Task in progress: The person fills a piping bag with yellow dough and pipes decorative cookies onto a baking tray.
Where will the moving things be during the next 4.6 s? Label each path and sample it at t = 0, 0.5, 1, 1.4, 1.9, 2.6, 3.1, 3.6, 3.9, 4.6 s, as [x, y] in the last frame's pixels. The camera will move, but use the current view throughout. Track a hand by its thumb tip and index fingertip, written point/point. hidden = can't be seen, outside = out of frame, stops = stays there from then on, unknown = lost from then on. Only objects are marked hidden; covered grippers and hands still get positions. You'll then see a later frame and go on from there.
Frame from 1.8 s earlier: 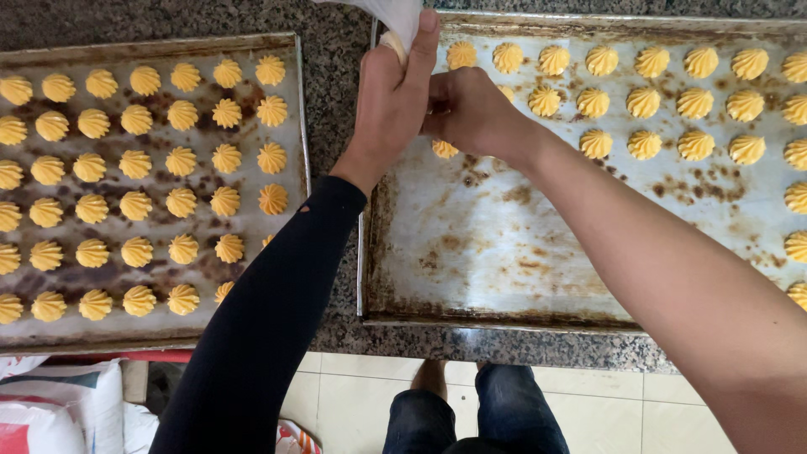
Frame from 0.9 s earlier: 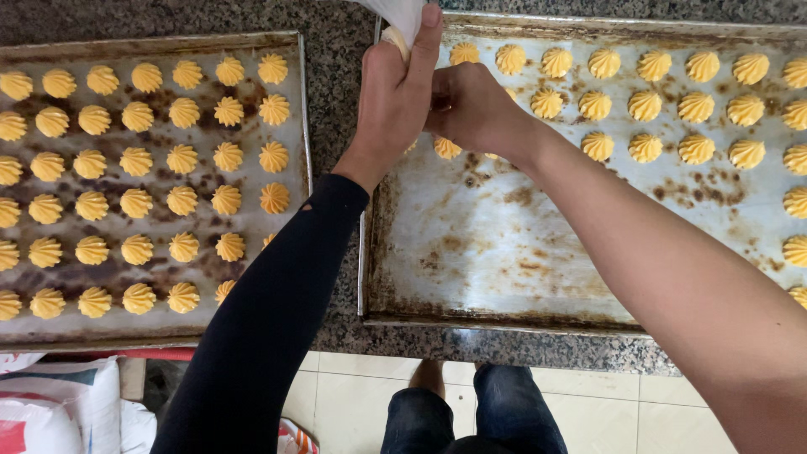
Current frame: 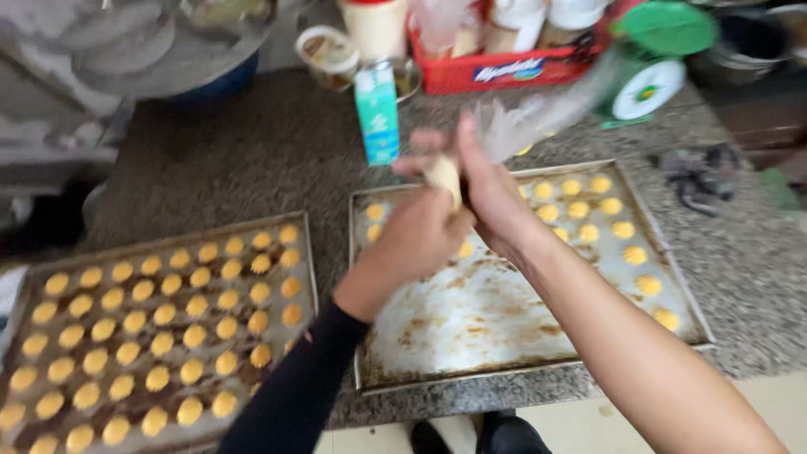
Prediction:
clear plastic piping bag with yellow dough: [460, 164] [625, 130] [712, 109] [772, 126] [754, 149] [579, 214] [554, 224] [580, 204] [581, 201] [587, 201]
left hand: [466, 198]/[462, 150] [575, 177]/[590, 192] [688, 166]/[687, 195] [734, 216]/[745, 237] [729, 224]/[730, 245] [582, 211]/[585, 192] [642, 184]/[623, 206] [632, 186]/[620, 218] stops
right hand: [472, 124]/[423, 149] [608, 114]/[569, 156] [728, 29]/[687, 78] outside/[768, 81] [791, 86]/[753, 142] [630, 248]/[627, 206] [584, 248]/[591, 235] [598, 262]/[599, 247] [595, 257]/[620, 253] [597, 256]/[620, 252]

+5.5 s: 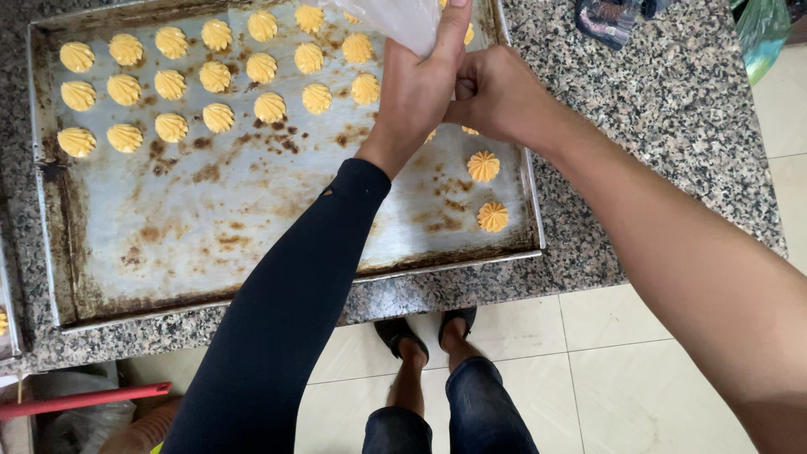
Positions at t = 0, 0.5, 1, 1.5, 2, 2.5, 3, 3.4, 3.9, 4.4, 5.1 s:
clear plastic piping bag with yellow dough: [410, 32] [407, 32] [334, 4] [370, 34] [379, 41] [381, 39] [377, 41] [375, 37] [283, 11] [314, 42] [333, 45]
left hand: [460, 3]/[458, 51] [457, 3]/[456, 54] outside/[405, 41] outside/[411, 62] [418, 10]/[424, 58] [418, 10]/[420, 63] [412, 15]/[416, 61] [410, 13]/[414, 56] outside/[359, 55] [331, 20]/[343, 96] [352, 23]/[356, 82]
right hand: [440, 116]/[463, 109] [436, 119]/[460, 112] [402, 111]/[458, 93] [416, 123]/[430, 115] [416, 123]/[447, 118] [415, 122]/[446, 119] [412, 119]/[438, 115] [412, 118]/[433, 112] [377, 101]/[431, 93] [373, 135]/[370, 125] [376, 130]/[404, 130]

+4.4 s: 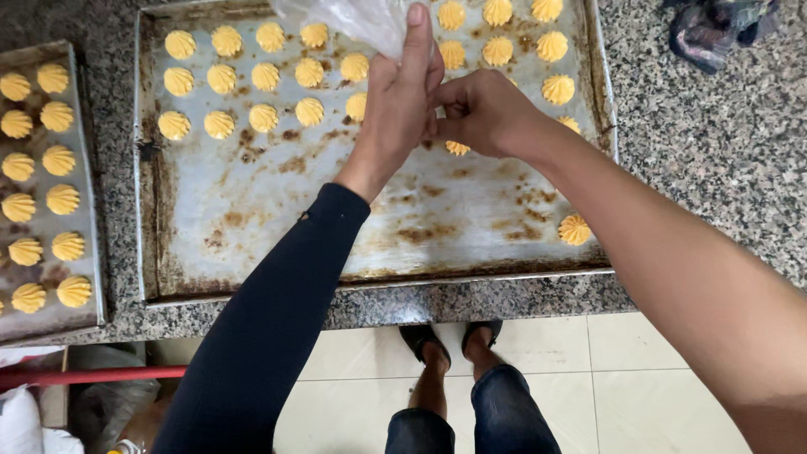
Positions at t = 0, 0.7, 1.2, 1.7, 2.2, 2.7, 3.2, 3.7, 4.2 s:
clear plastic piping bag with yellow dough: [385, 38] [399, 41] [396, 42] [397, 42] [398, 43] outside outside outside outside
left hand: [411, 19]/[410, 95] [428, 22]/[421, 80] [427, 20]/[416, 79] [426, 22]/[417, 75] [423, 25]/[423, 79] outside [124, 291]/[96, 201] outside outside
right hand: [428, 134]/[426, 124] [429, 128]/[457, 130] [426, 128]/[448, 128] [428, 124]/[447, 126] [430, 125]/[445, 127] [471, 83]/[463, 61] [523, 165]/[486, 118] outside outside

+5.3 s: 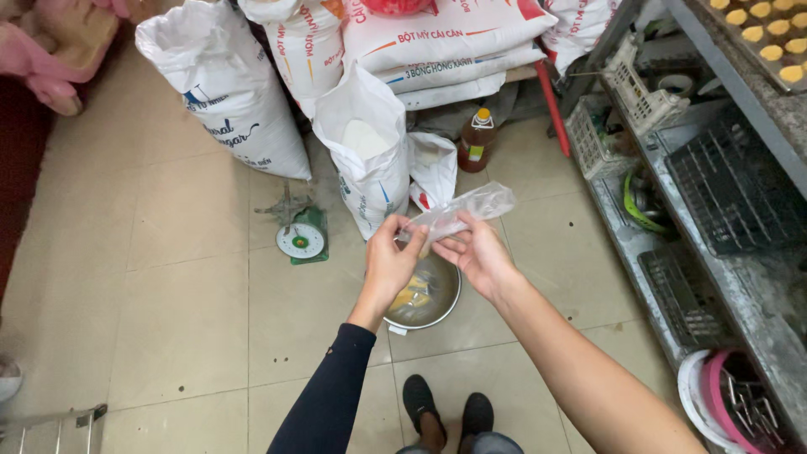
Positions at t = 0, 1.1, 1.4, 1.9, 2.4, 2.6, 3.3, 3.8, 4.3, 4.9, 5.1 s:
clear plastic piping bag with yellow dough: [444, 222] [408, 221] [405, 214] [398, 204] [403, 192] [400, 183] [419, 198] [422, 193] [416, 200] [420, 188] [416, 190]
left hand: [423, 230]/[416, 228] [372, 210]/[388, 218] [370, 203]/[386, 200] [362, 188]/[375, 180] [366, 187]/[384, 178] [371, 169]/[383, 159] [400, 192]/[409, 192] [398, 191]/[405, 190] [390, 197]/[396, 196] [417, 215]/[407, 207] [428, 223]/[429, 212]
right hand: [465, 213]/[451, 214] [453, 187]/[426, 190] [443, 184]/[416, 187] [417, 194]/[402, 198] [446, 172]/[422, 162] [427, 201]/[417, 171] [412, 180]/[400, 176] [404, 176]/[394, 173] [395, 185]/[398, 183] [399, 171]/[399, 166] [400, 175]/[403, 170]

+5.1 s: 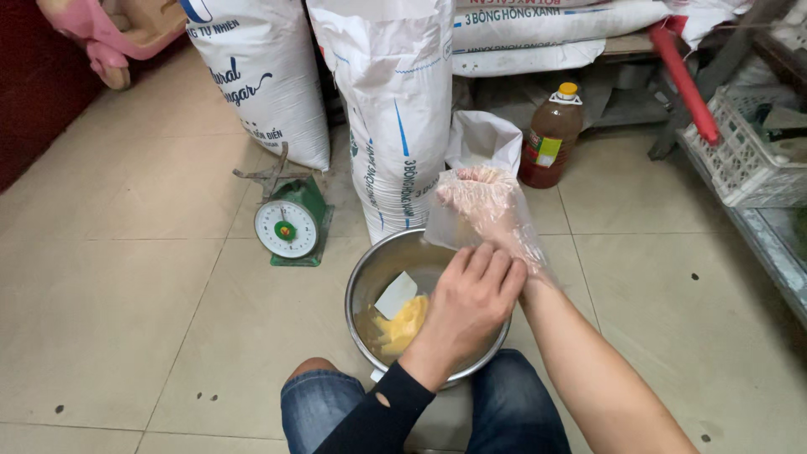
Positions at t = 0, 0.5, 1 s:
clear plastic piping bag with yellow dough: [482, 219] [489, 231] [516, 223]
large steel mixing bowl: [427, 309] [427, 309] [416, 290]
left hand: [511, 289]/[516, 267] [424, 283]/[419, 272] [330, 306]/[328, 296]
right hand: [447, 192]/[453, 185] [449, 201]/[448, 196] [469, 200]/[473, 194]

